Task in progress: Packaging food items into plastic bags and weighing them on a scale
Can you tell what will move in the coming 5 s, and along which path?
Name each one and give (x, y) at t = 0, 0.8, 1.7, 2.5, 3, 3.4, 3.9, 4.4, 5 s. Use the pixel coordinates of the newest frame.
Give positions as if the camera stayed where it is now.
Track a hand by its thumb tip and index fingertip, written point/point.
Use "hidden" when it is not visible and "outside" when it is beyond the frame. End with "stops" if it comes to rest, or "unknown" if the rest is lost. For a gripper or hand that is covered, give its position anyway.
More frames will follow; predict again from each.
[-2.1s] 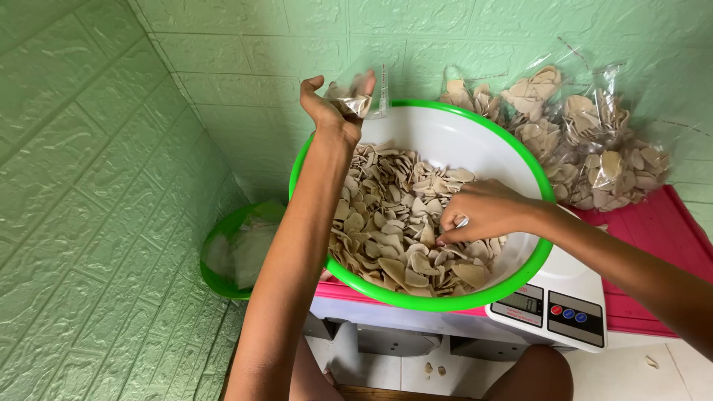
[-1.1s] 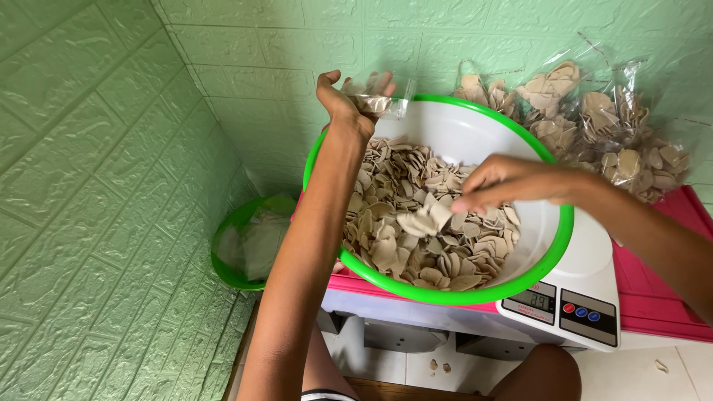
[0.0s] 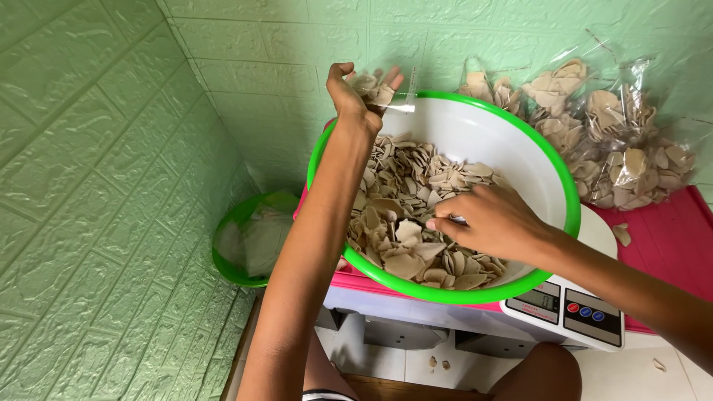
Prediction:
metal spoon: (451, 222) (429, 245) (488, 131) (441, 209) (423, 229) (421, 227) (442, 200) (464, 172) (445, 78)
clear plastic bag of crackers: (379, 89) (379, 91) (386, 93) (369, 80) (368, 82) (366, 82) (366, 83) (381, 91) (397, 87)
left hand: (352, 67)/(363, 69) (352, 66)/(361, 70) (359, 67)/(366, 78) (339, 66)/(367, 62) (334, 67)/(366, 62) (333, 68)/(362, 63) (334, 65)/(347, 74) (354, 71)/(363, 74) (367, 78)/(384, 76)
right hand: (432, 223)/(454, 240) (436, 243)/(432, 257) (510, 134)/(510, 156) (470, 211)/(451, 213) (445, 232)/(448, 243) (440, 229)/(439, 241) (428, 245)/(442, 261) (483, 167)/(464, 175) (469, 88)/(453, 83)

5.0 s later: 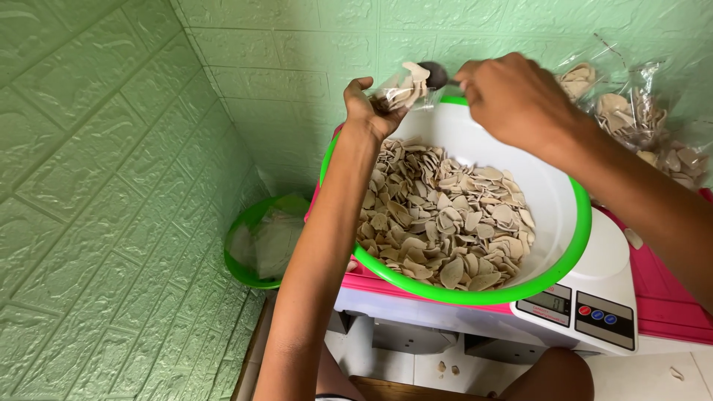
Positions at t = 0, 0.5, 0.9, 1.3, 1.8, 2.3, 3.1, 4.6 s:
metal spoon: (450, 80) (439, 220) (438, 235) (434, 241) (422, 239) (413, 233) (410, 242) (501, 75)
clear plastic bag of crackers: (403, 90) (385, 85) (404, 103) (404, 102) (410, 100) (412, 96) (410, 94) (425, 118)
left hand: (374, 82)/(391, 79) (366, 70)/(381, 69) (410, 84)/(404, 83) (390, 68)/(397, 79) (412, 79)/(405, 79) (416, 74)/(408, 74) (404, 72)/(399, 70) (415, 90)/(418, 97)
right hand: (474, 90)/(458, 85) (457, 216)/(445, 221) (457, 230)/(446, 238) (448, 242)/(439, 249) (442, 239)/(428, 246) (428, 235)/(425, 241) (424, 239)/(415, 247) (455, 116)/(483, 105)

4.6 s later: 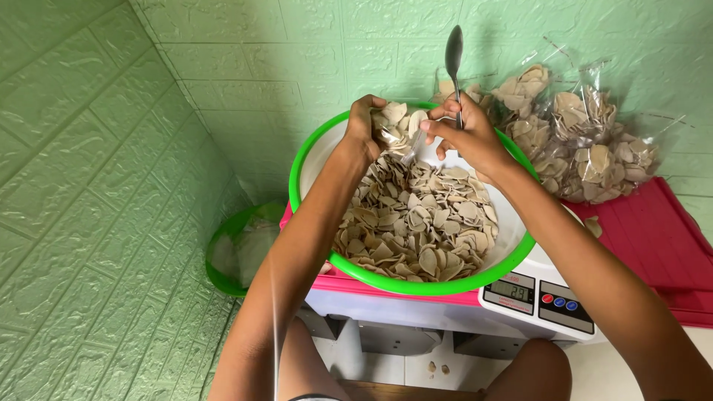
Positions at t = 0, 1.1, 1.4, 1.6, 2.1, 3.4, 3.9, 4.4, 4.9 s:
metal spoon: (457, 87) (470, 76) (481, 73) (472, 73) (474, 76) (421, 175) (421, 208) stops
clear plastic bag of crackers: (399, 127) (411, 125) (419, 139) (420, 142) (425, 124) (412, 95) (428, 120) (603, 120) (566, 222)
left hand: (389, 101)/(393, 107) (404, 113)/(391, 102) (419, 154)/(409, 114) (424, 161)/(407, 152) (430, 140)/(421, 108) (414, 101)/(411, 90) (428, 99)/(420, 112) (384, 113)/(368, 101) (384, 131)/(372, 102)
right hand: (424, 124)/(450, 113) (436, 119)/(462, 105) (441, 114)/(470, 106) (436, 113)/(465, 108) (439, 125)/(465, 106) (426, 177)/(435, 189) (442, 99)/(443, 83) (659, 103)/(672, 86) (590, 210)/(582, 204)

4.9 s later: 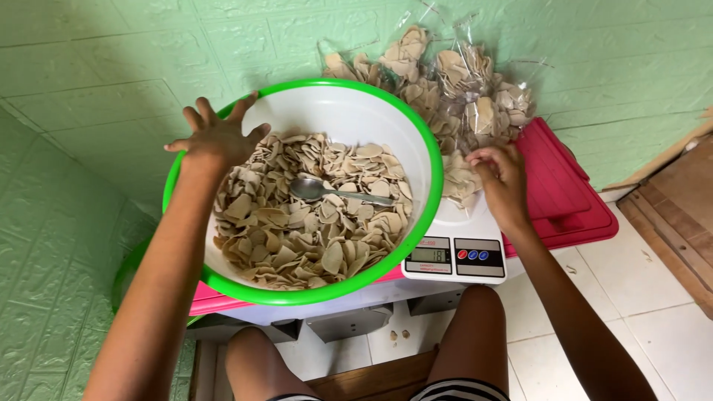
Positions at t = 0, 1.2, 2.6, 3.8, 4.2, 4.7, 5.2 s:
clear plastic bag of crackers: (460, 178) (440, 188) (458, 168) (334, 137) (325, 145) (310, 142) (304, 145)
white basin with green rim: (303, 192) (275, 197) (289, 190) stops
left hand: (269, 122)/(250, 93) (251, 149)/(213, 111) (262, 127)/(230, 79) (343, 153)/(332, 125) (338, 143)/(323, 135) (304, 121)/(303, 132) (301, 132)/(299, 125)
right hand: (478, 162)/(471, 158) (502, 168)/(493, 159) (473, 149)/(474, 150) (338, 136)/(346, 129) (338, 130)/(334, 119) (333, 125)/(341, 101) (336, 120)/(347, 95)

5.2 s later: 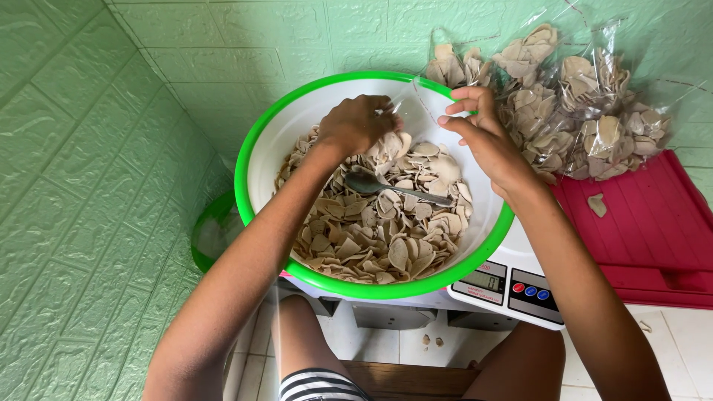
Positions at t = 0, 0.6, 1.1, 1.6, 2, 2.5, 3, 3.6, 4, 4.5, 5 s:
clear plastic bag of crackers: (394, 139) (414, 124) (421, 151) (421, 139) (425, 148) (427, 140) (431, 136) (431, 138) (431, 148) (433, 125) (433, 110)
left hand: (397, 126)/(394, 118) (414, 118)/(404, 93) (425, 147)/(423, 116) (416, 124)/(411, 124) (419, 138)/(416, 120) (421, 116)/(415, 119) (421, 104)/(417, 111) (432, 141)/(421, 127) (431, 149)/(421, 127) (415, 101)/(418, 106) (418, 84)/(416, 87)
right hand: (441, 120)/(457, 95) (426, 135)/(423, 135) (429, 142)/(426, 132) (437, 119)/(443, 106) (431, 132)/(428, 128) (440, 116)/(432, 112) (428, 128)/(429, 114) (430, 125)/(430, 120) (423, 140)/(422, 122) (429, 141)/(445, 92) (450, 104)/(479, 80)

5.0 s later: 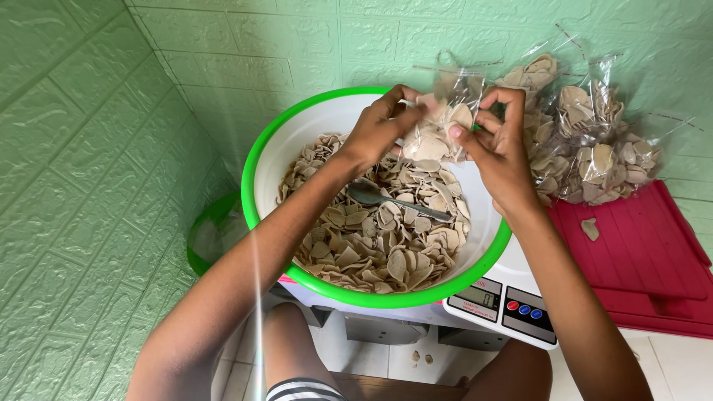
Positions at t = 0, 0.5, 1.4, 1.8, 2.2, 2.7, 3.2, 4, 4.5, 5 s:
clear plastic bag of crackers: (440, 128) (432, 133) (428, 171) (436, 175) (436, 175) (508, 120) (554, 246) (535, 243) stops
white basin with green rim: (379, 196) (379, 196) (379, 196) (379, 196) (379, 196) (379, 196) (367, 195) (359, 192) (357, 193) (359, 182)
left hand: (428, 103)/(425, 105) (428, 124)/(428, 113) (416, 150)/(401, 163) (414, 163)/(409, 172) (404, 154)/(412, 157) (388, 114)/(375, 97) (391, 120)/(401, 103) (358, 134)/(353, 100) (356, 141)/(326, 108) (327, 140)/(298, 108)
right hand: (457, 124)/(485, 103) (449, 128)/(436, 117) (450, 158)/(423, 145) (451, 154)/(429, 155) (452, 149)/(441, 157) (545, 116)/(530, 105) (578, 249)/(570, 230) (590, 247)/(570, 238) (570, 233)/(551, 241) (579, 213)/(545, 206)

